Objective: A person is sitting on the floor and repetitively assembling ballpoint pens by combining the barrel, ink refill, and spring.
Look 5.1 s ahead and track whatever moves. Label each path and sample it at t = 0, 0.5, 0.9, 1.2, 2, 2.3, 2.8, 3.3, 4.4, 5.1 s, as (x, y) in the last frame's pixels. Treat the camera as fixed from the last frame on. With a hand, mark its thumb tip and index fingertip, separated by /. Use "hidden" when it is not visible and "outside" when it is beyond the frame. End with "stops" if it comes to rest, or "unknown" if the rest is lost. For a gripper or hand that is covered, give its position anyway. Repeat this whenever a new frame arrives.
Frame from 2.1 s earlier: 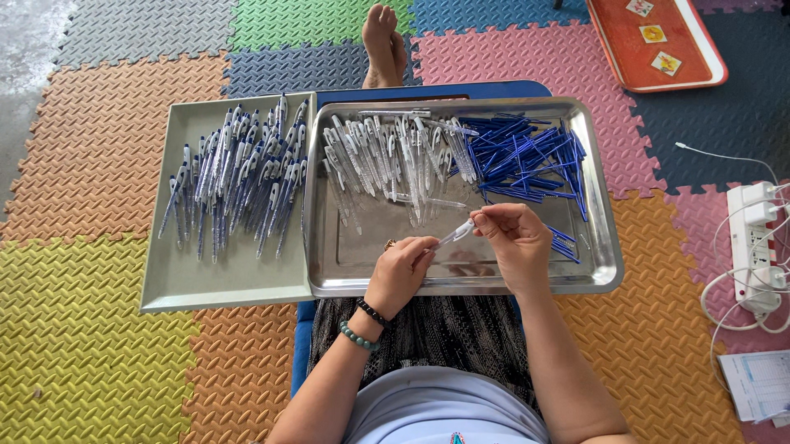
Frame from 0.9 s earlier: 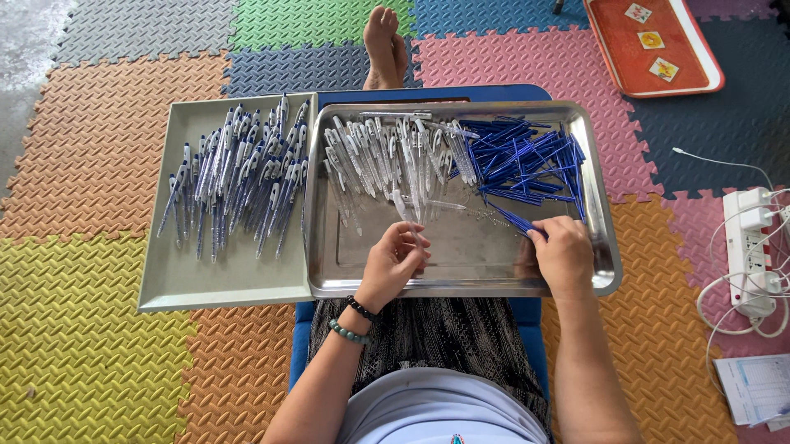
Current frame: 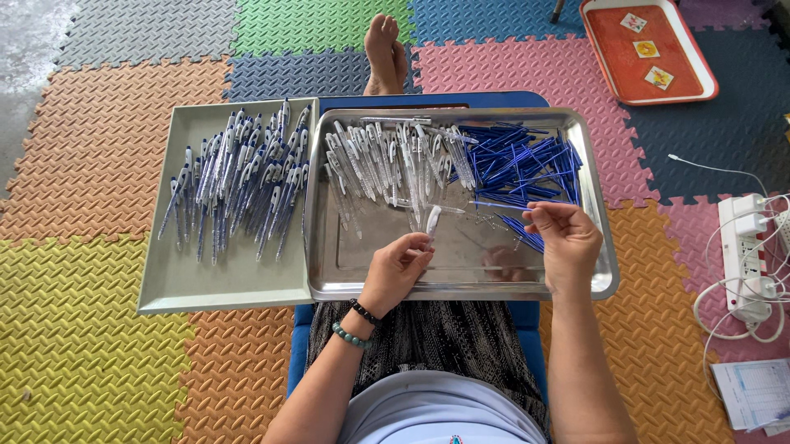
clear pen barrel with white clip: (427, 237) (437, 248) (438, 247) (440, 244) (415, 230) (416, 231) (416, 231) (411, 229) (429, 246) (431, 245)
thin blue ink refill: (509, 207) (515, 212) (485, 217) (447, 237) (415, 233) (416, 234) (416, 233) (411, 231) hidden hidden
blue pen plunger: hidden hidden hidden hidden hidden hidden (500, 194) (440, 238) (465, 212) (458, 210)
left hand: (431, 255)/(430, 239) (433, 259)/(440, 246) (434, 260)/(440, 246) (435, 260)/(439, 244) (419, 244)/(419, 233) (420, 244)/(420, 236) (421, 245)/(419, 238) (420, 241)/(416, 232) (431, 256)/(432, 244) (432, 256)/(432, 243)
right hand: (533, 208)/(539, 207) (553, 185)/(560, 189) (499, 196)/(512, 197) (462, 216)/(469, 215) (533, 207)/(535, 205) (534, 190)/(535, 187) (504, 201)/(506, 195) (437, 240)/(433, 232) (468, 204)/(476, 202) (460, 208)/(466, 195)

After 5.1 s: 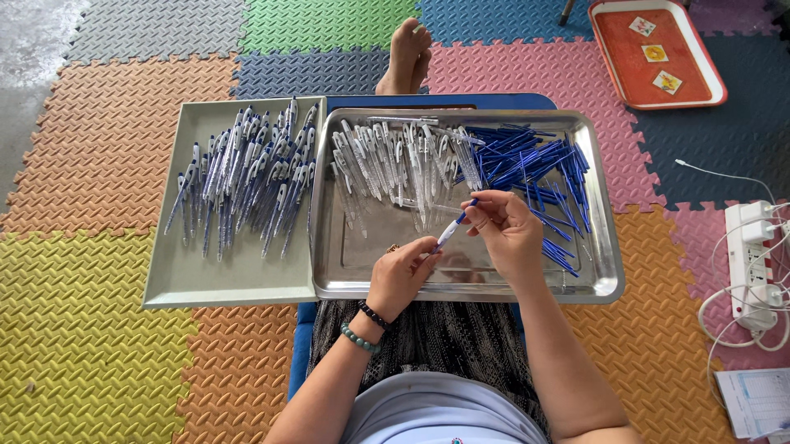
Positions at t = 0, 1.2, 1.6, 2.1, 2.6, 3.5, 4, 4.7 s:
clear pen barrel with white clip: (437, 247) (439, 248) (441, 248) (442, 245) (440, 241) (441, 244) (442, 242) (275, 208)
left hand: (437, 257)/(438, 244) (440, 260)/(441, 247) (440, 261)/(442, 246) (439, 259)/(440, 245) (434, 253)/(440, 241) (435, 254)/(441, 244) (438, 254)/(440, 242) (282, 213)/(270, 198)
right hand: (467, 210)/(473, 196) (469, 212)/(476, 199) (470, 211)/(473, 198) (476, 212)/(471, 207) (472, 217)/(467, 213) (473, 219)/(468, 216) (477, 220)/(469, 209) (519, 220)/(518, 219)

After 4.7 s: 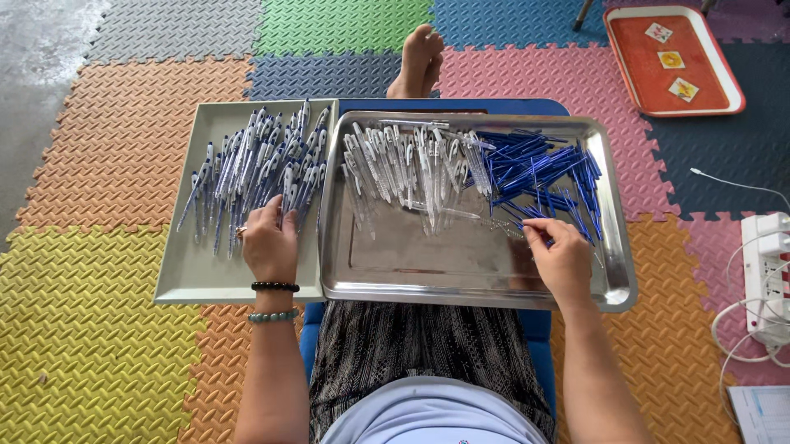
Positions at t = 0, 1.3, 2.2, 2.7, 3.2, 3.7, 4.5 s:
clear pen barrel with white clip: hidden hidden (452, 252) (452, 255) (451, 252) (436, 238) (449, 248)
thin blue ink refill: hidden hidden hidden hidden hidden (560, 221) (507, 211)
small metal spring: (520, 226) (502, 227) (472, 227) (471, 230) hidden hidden hidden
left hand: (291, 215)/(281, 200) (407, 233)/(407, 211) (448, 257)/(457, 244) (449, 260)/(459, 244) (445, 259)/(454, 241) (440, 255)/(435, 224) (448, 263)/(453, 242)
right hand: (528, 227)/(527, 226) (503, 226)/(505, 221) (473, 226)/(480, 220) (473, 234)/(474, 228) (489, 232)/(490, 225) (570, 219)/(575, 218) (521, 202)/(528, 190)

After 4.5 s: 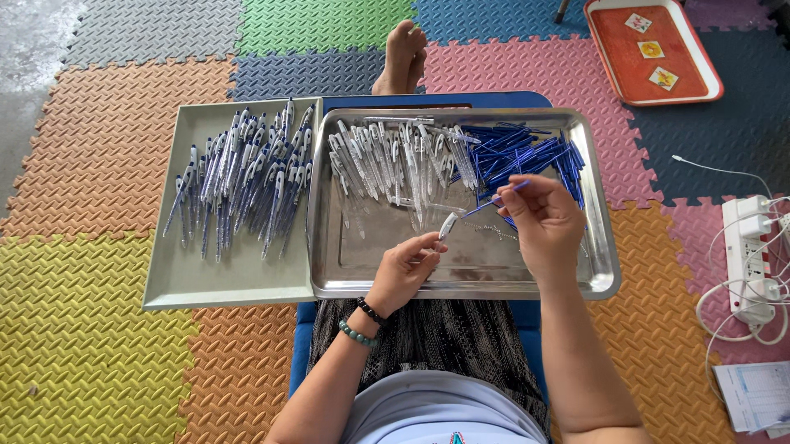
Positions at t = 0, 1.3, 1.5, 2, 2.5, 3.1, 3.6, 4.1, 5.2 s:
clear pen barrel with white clip: (438, 241) (441, 238) (438, 239) (430, 233) (429, 234) (422, 237) (417, 240) (425, 244) (430, 244)
thin blue ink refill: (492, 201) (441, 238) (438, 241) (430, 236) (429, 236) (422, 239) (415, 243) hidden hidden
blue pen plunger: hidden hidden hidden hidden hidden (488, 195) (448, 239) (467, 216) (460, 213)
left hand: (437, 255)/(441, 235) (439, 253)/(442, 234) (435, 250)/(439, 233) (428, 245)/(429, 224) (429, 246)/(429, 224) (418, 247)/(427, 233) (434, 251)/(433, 247) (425, 243)/(437, 242) (431, 248)/(437, 235)
right hand: (506, 192)/(512, 180) (458, 203)/(461, 197) (457, 203)/(455, 202) (536, 188)/(535, 184) (506, 198)/(502, 193) (485, 202)/(486, 197) (440, 242)/(442, 235) (472, 206)/(480, 202) (464, 208)/(462, 196)

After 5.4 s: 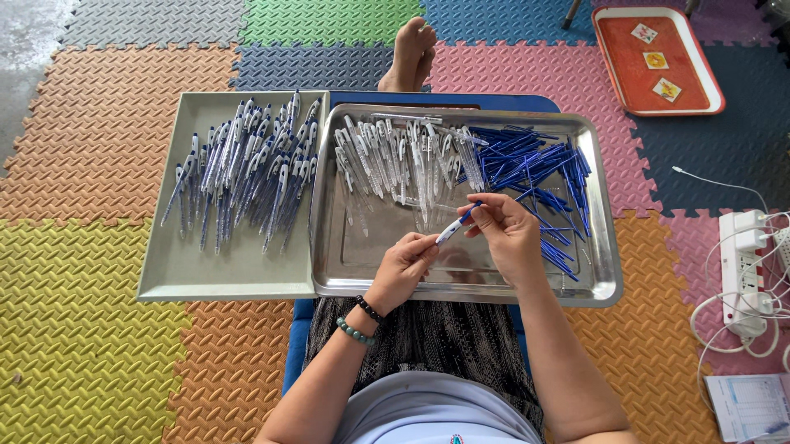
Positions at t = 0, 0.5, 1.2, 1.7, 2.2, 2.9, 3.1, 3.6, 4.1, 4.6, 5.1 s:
blue pen plunger: (470, 212) (470, 215) (462, 222) (462, 224) (464, 227) (465, 222) (468, 222) (466, 221) (465, 223) (467, 225) (450, 213)
right hand: (473, 208)/(470, 198) (467, 214)/(471, 202) (464, 218)/(469, 219) (462, 220)/(466, 223) (460, 220)/(467, 225) (467, 219)/(466, 219) (474, 221)/(472, 219) (478, 237)/(479, 224) stops

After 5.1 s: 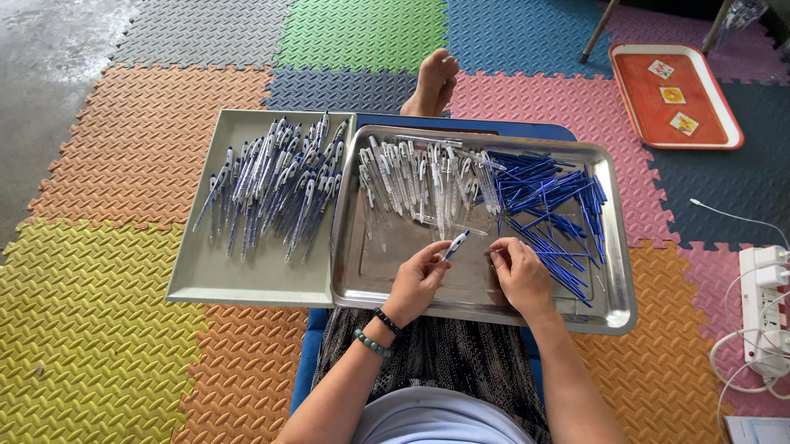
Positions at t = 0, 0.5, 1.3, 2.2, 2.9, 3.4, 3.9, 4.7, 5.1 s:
clear pen barrel with white clip: (446, 257) (449, 258) (296, 204) hidden hidden hidden hidden hidden hidden
clear pen barrel with white clip: hidden hidden hidden (428, 212) (462, 256) (461, 259) (462, 261) (461, 259) (455, 252)
small metal spring: hidden hidden hidden (494, 242) (508, 226) (489, 231) (489, 235) hidden hidden
left hand: (442, 264)/(449, 246) (446, 265)/(453, 251) (298, 215)/(297, 191) (439, 232)/(426, 201) (460, 277)/(463, 262) (458, 278)/(463, 265) (457, 278)/(462, 267) (458, 279)/(463, 267) (455, 273)/(457, 261)
right hand: (495, 254)/(495, 250) (492, 255)/(493, 250) (489, 255)/(490, 252) (498, 249)/(497, 240) (513, 225)/(518, 217) (492, 231)/(498, 226) (493, 234)/(492, 232) (511, 233)/(509, 228) (552, 253)/(550, 246)

